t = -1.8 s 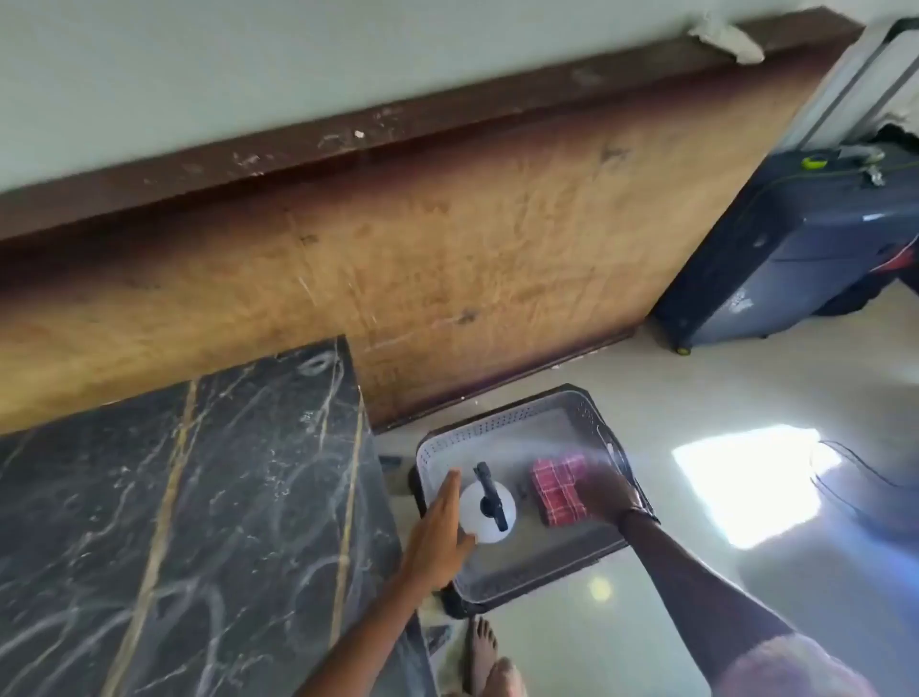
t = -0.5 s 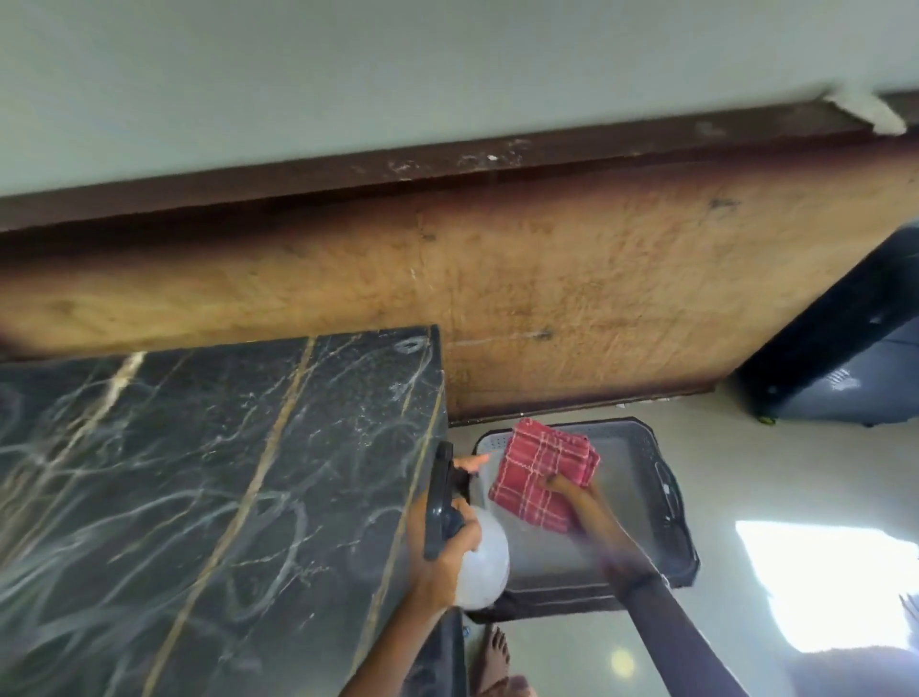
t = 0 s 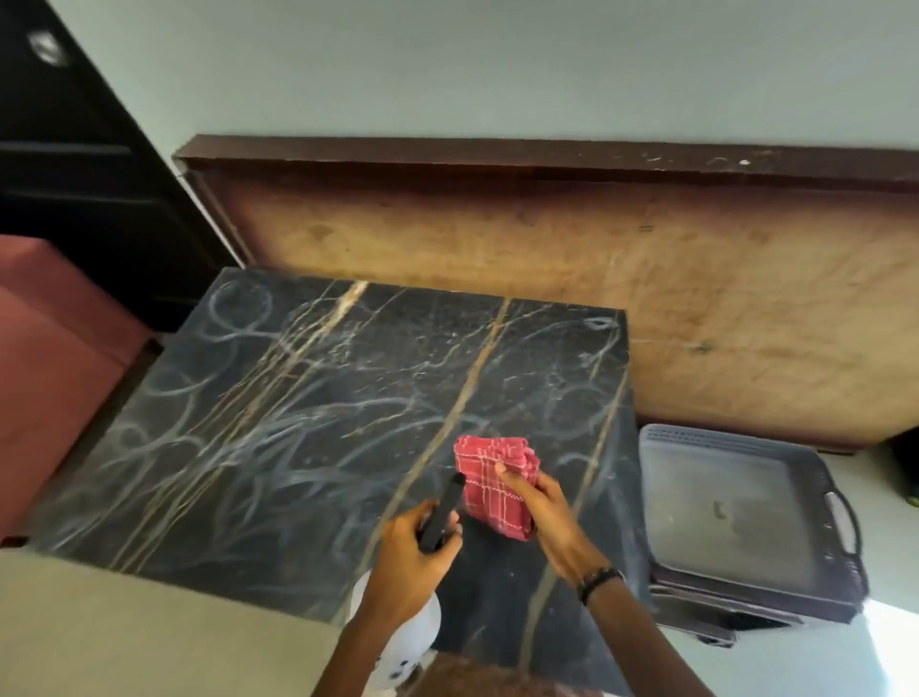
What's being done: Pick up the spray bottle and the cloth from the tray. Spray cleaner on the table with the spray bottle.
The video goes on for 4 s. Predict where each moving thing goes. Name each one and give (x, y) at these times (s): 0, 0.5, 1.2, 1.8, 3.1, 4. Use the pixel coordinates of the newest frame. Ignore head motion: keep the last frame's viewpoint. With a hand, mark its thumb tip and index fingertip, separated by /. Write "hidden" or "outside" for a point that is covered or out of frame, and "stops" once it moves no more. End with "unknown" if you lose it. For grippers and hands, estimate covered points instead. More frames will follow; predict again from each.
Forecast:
white spray bottle with black nozzle: (409, 611) (222, 675) (206, 687) outside (150, 695) outside
red checked cloth: (495, 486) (317, 528) (297, 534) (305, 534) (262, 518) (88, 515)
left hand: (457, 529)/(453, 532) (323, 583)/(290, 604) (314, 584)/(299, 598) (303, 609)/(285, 619) (237, 577)/(232, 594) outside
right hand: (495, 471)/(489, 460) (327, 505)/(326, 508) (312, 508)/(308, 507) (325, 498)/(320, 496) (297, 475)/(284, 486) (69, 582)/(105, 543)

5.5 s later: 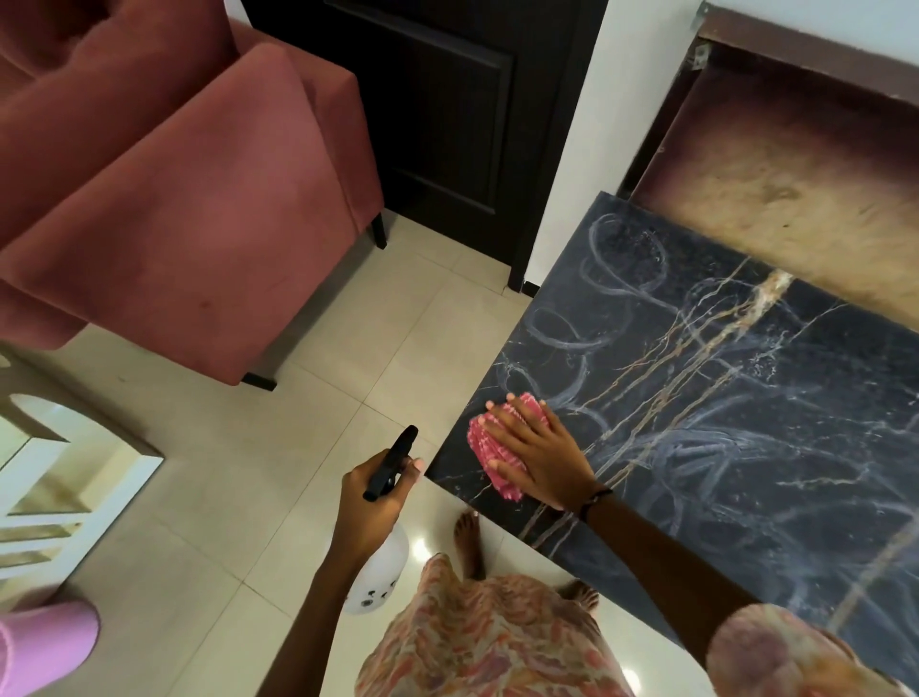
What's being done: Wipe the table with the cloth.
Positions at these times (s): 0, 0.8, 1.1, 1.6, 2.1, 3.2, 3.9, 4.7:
white spray bottle with black nozzle: (381, 553) (419, 522) (440, 497) (452, 473) (462, 455) (517, 384) (554, 333) (578, 316)
red checked cloth: (505, 444) (521, 436) (584, 437) (528, 423) (527, 389) (580, 292) (587, 281) (669, 248)
left hand: (419, 462)/(413, 471) (468, 437)/(468, 445) (481, 414)/(484, 419) (487, 395)/(490, 401) (494, 376)/(501, 382) (555, 313)/(552, 321) (592, 269)/(594, 275) (624, 254)/(620, 263)
right hand: (495, 465)/(491, 425) (504, 454)/(509, 418) (569, 453)/(567, 412) (520, 446)/(508, 409) (514, 406)/(509, 377) (565, 299)/(566, 278) (582, 290)/(573, 275) (661, 248)/(661, 231)

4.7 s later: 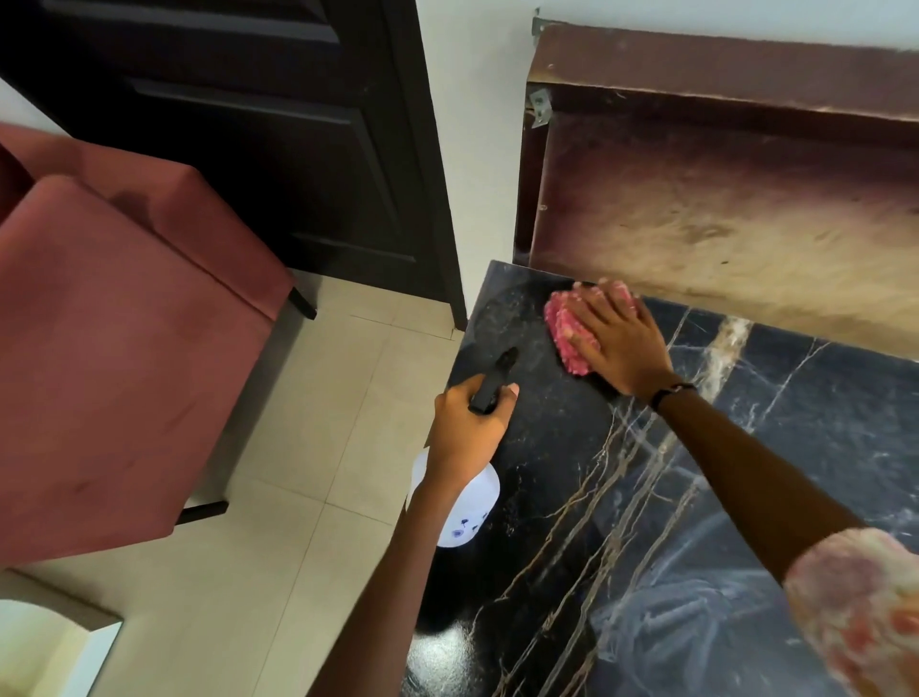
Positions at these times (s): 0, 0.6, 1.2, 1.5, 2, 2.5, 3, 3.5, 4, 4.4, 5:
white spray bottle with black nozzle: (467, 493) (462, 508) (471, 516) (507, 521) (608, 551) (648, 596) outside outside outside outside outside
red checked cloth: (586, 326) (653, 349) (715, 368) (665, 369) (754, 358) (806, 393) (813, 481) (769, 523) (705, 550) (593, 520) (596, 572)
left hand: (512, 385)/(511, 396) (518, 418)/(515, 414) (518, 434)/(516, 428) (561, 442)/(565, 436) (663, 454)/(666, 456) (704, 495)/(717, 498) (681, 576)/(672, 569) (643, 627)/(652, 640) (600, 621)/(612, 631) (557, 637)/(572, 639) (539, 681)/(549, 684)
right hand: (573, 334)/(573, 301) (637, 350)/(648, 315) (695, 368)/(711, 331) (652, 380)/(653, 339) (731, 360)/(740, 322) (777, 397)/(787, 356) (790, 488)/(784, 439) (761, 541)/(741, 483) (693, 574)/(679, 510) (577, 543)/(577, 490) (579, 596)/(580, 537)

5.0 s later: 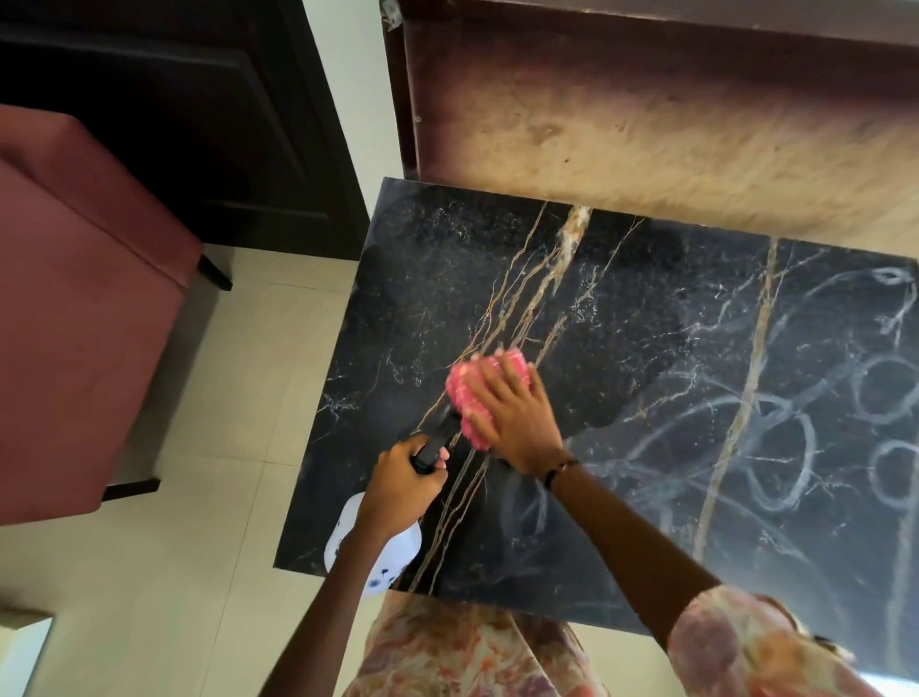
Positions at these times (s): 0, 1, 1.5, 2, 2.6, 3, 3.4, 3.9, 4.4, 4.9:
white spray bottle with black nozzle: (386, 542) outside outside outside outside outside (549, 692) (578, 613) (598, 559) (606, 516)
red checked cloth: (485, 395) (546, 461) (528, 517) (553, 563) (645, 568) (642, 614) (660, 574) (694, 497) (707, 437) (737, 412)
left hand: (443, 464)/(449, 460) (445, 582)/(446, 577) (427, 621)/(424, 623) (448, 629)/(444, 629) (530, 632)/(535, 640) (567, 621)/(570, 620) (614, 599)/(623, 605) (630, 536)/(643, 537) (637, 485)/(657, 483) (647, 452)/(665, 447)
right hand: (473, 413)/(472, 375) (527, 474)/(530, 431) (514, 538)/(509, 488) (548, 593)/(535, 539) (640, 590)/(627, 537) (636, 644)/(618, 586) (652, 598)/(642, 546) (680, 504)/(681, 462) (692, 440)/(692, 403) (727, 417)/(725, 381)

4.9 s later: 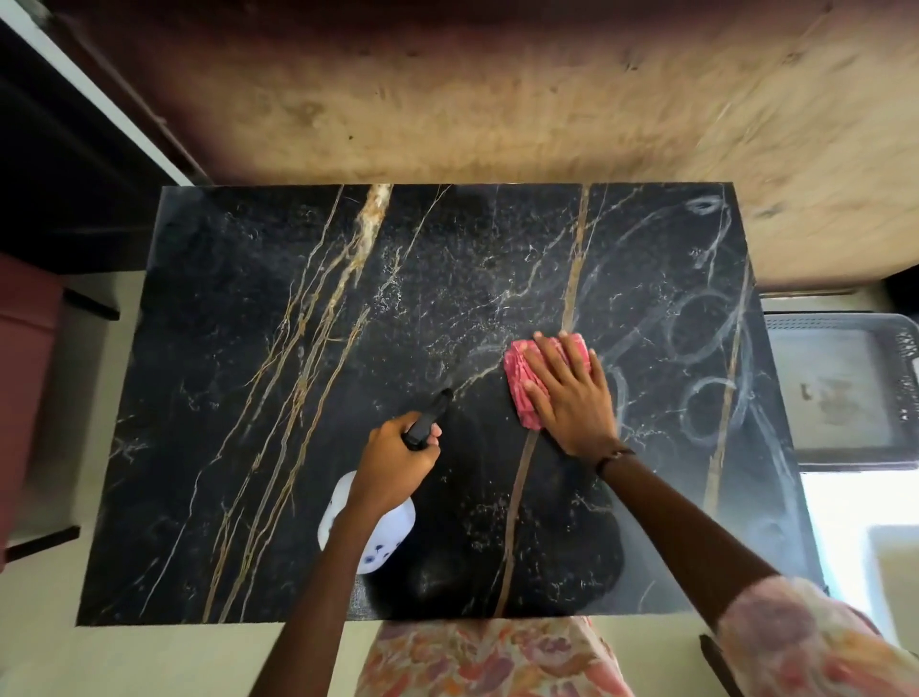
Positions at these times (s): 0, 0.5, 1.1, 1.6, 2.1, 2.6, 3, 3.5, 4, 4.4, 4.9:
white spray bottle with black nozzle: (381, 519) (388, 466) (389, 407) (393, 364) (397, 356) (401, 355) (439, 359) (507, 341) (527, 357) (548, 387) (557, 439)
red checked cloth: (543, 379) (535, 362) (538, 299) (520, 279) (481, 252) (455, 226) (566, 202) (613, 207) (645, 240) (602, 305) (597, 351)
left hand: (434, 441)/(443, 435) (439, 389)/(446, 387) (436, 331)/(439, 335) (441, 290)/(441, 296) (443, 286)/(444, 291) (450, 292)/(458, 285) (484, 299)/(495, 295) (550, 275)/(552, 278) (568, 290)/(569, 295) (588, 316)/(588, 326) (596, 364)/(595, 370)
right hand: (530, 387)/(532, 348) (528, 374)/(523, 337) (528, 305)/(528, 274) (513, 289)/(507, 258) (477, 262)/(470, 236) (448, 240)/(440, 211) (552, 203)/(554, 178) (607, 210)/(601, 183) (642, 245)/(632, 219) (601, 318)/(583, 293) (596, 364)/(578, 337)

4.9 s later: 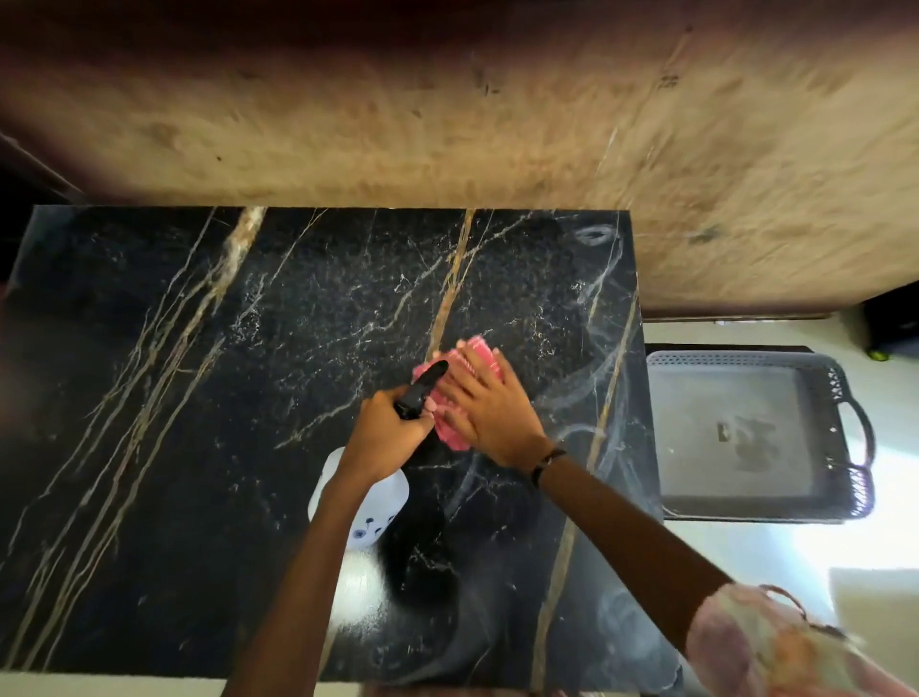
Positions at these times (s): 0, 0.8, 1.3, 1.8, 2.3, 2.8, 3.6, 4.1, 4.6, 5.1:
white spray bottle with black nozzle: (373, 494) (370, 624) (383, 694) outside outside outside outside (507, 657) (503, 500) (495, 397)
red checked cloth: (457, 392) (534, 463) (518, 564) (451, 646) (411, 638) (557, 553) (632, 562) (587, 521) (565, 410) (557, 301)
left hand: (432, 411)/(430, 418) (418, 517)/(421, 518) (432, 568)/(435, 577) (381, 644)/(382, 649) (374, 695)/outside (426, 675)/(430, 683) (530, 610)/(532, 622) (561, 546)/(570, 558) (567, 424)/(577, 425) (564, 335)/(562, 342)
right hand: (449, 407)/(441, 375) (526, 476)/(516, 435) (516, 584)/(493, 539) (443, 676)/(428, 619) (400, 678)/(393, 625) (534, 560)/(544, 509) (629, 584)/(613, 527) (585, 543)/(565, 497) (560, 427)/(547, 396) (553, 320)/(546, 291)

